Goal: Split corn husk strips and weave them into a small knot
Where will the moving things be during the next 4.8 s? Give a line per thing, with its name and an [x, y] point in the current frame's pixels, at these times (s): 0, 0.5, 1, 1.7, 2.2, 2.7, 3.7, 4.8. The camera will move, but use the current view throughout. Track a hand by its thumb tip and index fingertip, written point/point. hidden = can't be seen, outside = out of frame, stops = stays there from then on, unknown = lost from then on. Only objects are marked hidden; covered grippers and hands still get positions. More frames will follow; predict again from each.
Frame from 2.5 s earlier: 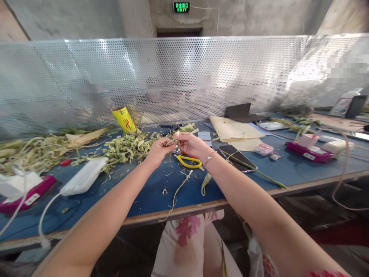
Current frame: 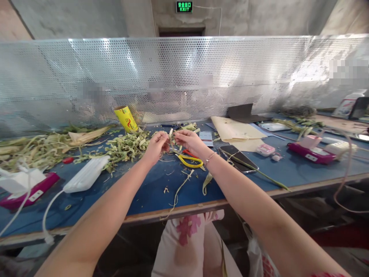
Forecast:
thin corn husk strip: [171, 138] [182, 141] hidden hidden hidden hidden hidden hidden
long pale green corn husk strip: hidden hidden hidden [167, 139] [166, 141] [177, 124] [168, 138] [171, 150]
left hand: [169, 135]/[167, 140] [158, 140]/[156, 140] [162, 147]/[162, 143] [169, 137]/[165, 139] [166, 137]/[160, 138] [162, 137]/[160, 135] [163, 148]/[168, 144] [172, 139]/[172, 139]
right hand: [176, 134]/[175, 135] [187, 146]/[181, 143] [184, 147]/[176, 145] [172, 146]/[173, 141] [170, 149]/[168, 140] [178, 136]/[178, 131] [181, 147]/[177, 143] [173, 139]/[173, 144]

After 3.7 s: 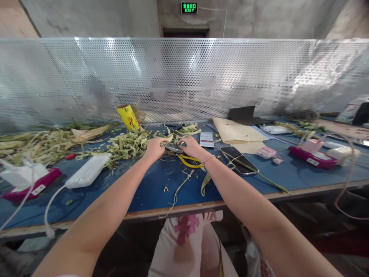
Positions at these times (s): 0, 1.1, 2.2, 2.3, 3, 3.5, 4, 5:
long pale green corn husk strip: [169, 138] [172, 149] [171, 147] [172, 148] [172, 155] stops
left hand: [163, 147]/[169, 144] [173, 139]/[173, 139] stops
right hand: [182, 147]/[178, 143] [174, 139]/[174, 143] [177, 138]/[172, 139] [177, 138]/[170, 136] [174, 138]/[170, 137] [176, 139]/[172, 139] [173, 136]/[177, 138] [175, 139]/[172, 139]

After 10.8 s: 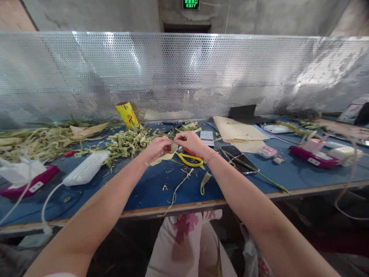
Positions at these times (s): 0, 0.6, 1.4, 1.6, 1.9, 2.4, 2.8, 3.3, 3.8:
long pale green corn husk strip: [170, 155] [169, 155] [173, 156] [174, 157] [173, 156] [178, 144] [172, 154] [175, 158] [175, 157]

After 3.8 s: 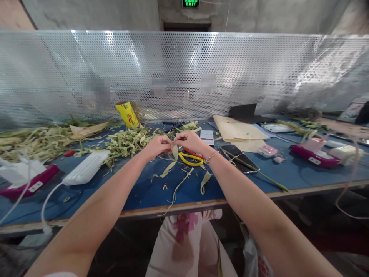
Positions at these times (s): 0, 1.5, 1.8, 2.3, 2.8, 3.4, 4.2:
left hand: [177, 147]/[173, 147] [175, 145]/[172, 144] [176, 145]/[171, 143] [175, 142]/[170, 141] [175, 139]/[172, 140] stops

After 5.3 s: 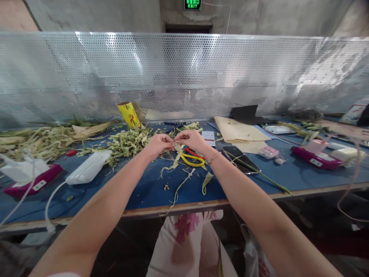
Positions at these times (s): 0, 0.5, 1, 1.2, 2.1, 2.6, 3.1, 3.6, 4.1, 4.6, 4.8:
scissors with yellow and red handles: [189, 157] [189, 157] [187, 157] [183, 152] [177, 147] [178, 147] [177, 148] [178, 148] [179, 147] [193, 149] [198, 150]
long pale green corn husk strip: [178, 154] [171, 145] [163, 135] [160, 133] [152, 130] [150, 128] [157, 131] [157, 133] [160, 140] [162, 146] [162, 146]
left hand: [179, 145]/[173, 143] [171, 138]/[168, 137] [163, 134]/[159, 135] [160, 133]/[155, 133] [152, 133]/[150, 132] [150, 133]/[148, 132] [158, 135]/[155, 134] [158, 136]/[156, 134] [159, 134]/[156, 134] [160, 132]/[157, 133] [162, 133]/[158, 134]
right hand: [177, 143]/[175, 141] [189, 151]/[188, 148] [188, 158]/[188, 149] [186, 152]/[187, 146] [171, 150]/[177, 143] [171, 151]/[176, 143] [170, 151]/[176, 142] [174, 148]/[177, 144] [175, 146]/[179, 141] unknown

